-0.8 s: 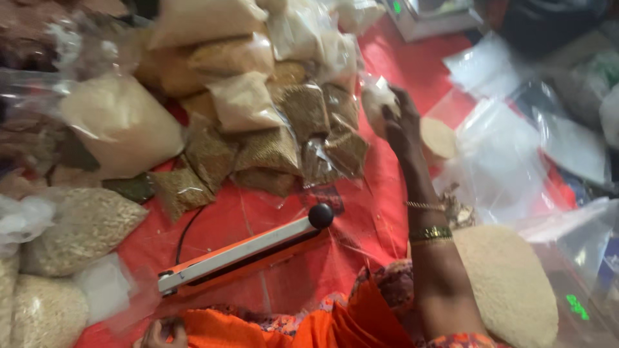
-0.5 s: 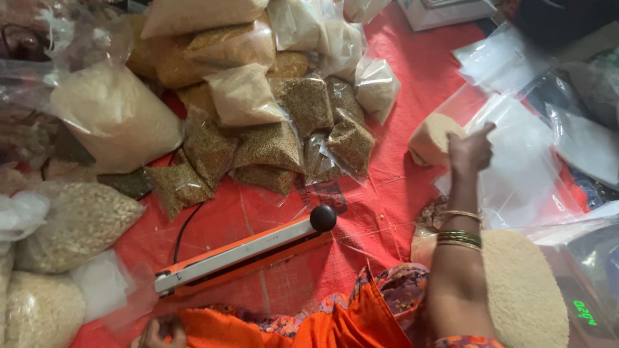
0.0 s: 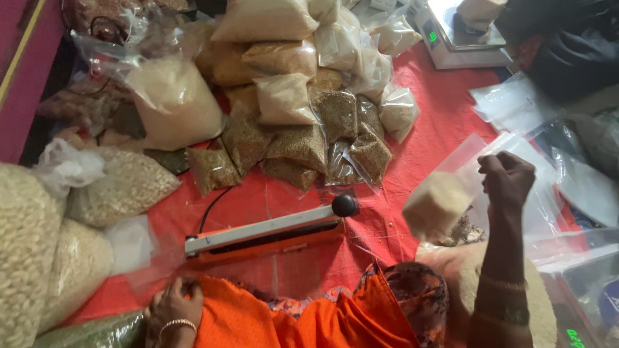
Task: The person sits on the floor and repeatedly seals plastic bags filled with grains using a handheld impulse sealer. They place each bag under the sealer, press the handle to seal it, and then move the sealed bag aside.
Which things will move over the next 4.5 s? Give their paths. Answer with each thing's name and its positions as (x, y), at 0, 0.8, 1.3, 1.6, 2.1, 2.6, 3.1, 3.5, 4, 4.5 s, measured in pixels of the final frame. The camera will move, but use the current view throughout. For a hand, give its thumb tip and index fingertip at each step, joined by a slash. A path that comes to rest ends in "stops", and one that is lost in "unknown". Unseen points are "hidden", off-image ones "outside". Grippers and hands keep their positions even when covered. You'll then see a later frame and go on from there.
clear plastic bag of cream-coloured grain: (440, 201) (291, 264) (293, 268) (291, 277) (293, 272) (294, 272) (297, 278) (296, 279) (289, 274) (290, 272)
left hand: (197, 284)/(185, 282) (253, 286)/(251, 252) (270, 258)/(269, 257) (249, 257)/(247, 263) (254, 246)/(251, 254) (253, 240)/(253, 251) (251, 255)/(253, 257) (250, 262)/(237, 257) (277, 283)/(271, 275) (282, 280)/(274, 267)
right hand: (484, 156)/(481, 163) (344, 264)/(348, 255) (330, 256)/(329, 261) (333, 241)/(336, 247) (326, 227)/(328, 235) (350, 217)/(361, 210) (338, 212)/(337, 204) (337, 212)/(337, 199) (332, 202)/(333, 198) (325, 214)/(332, 207)

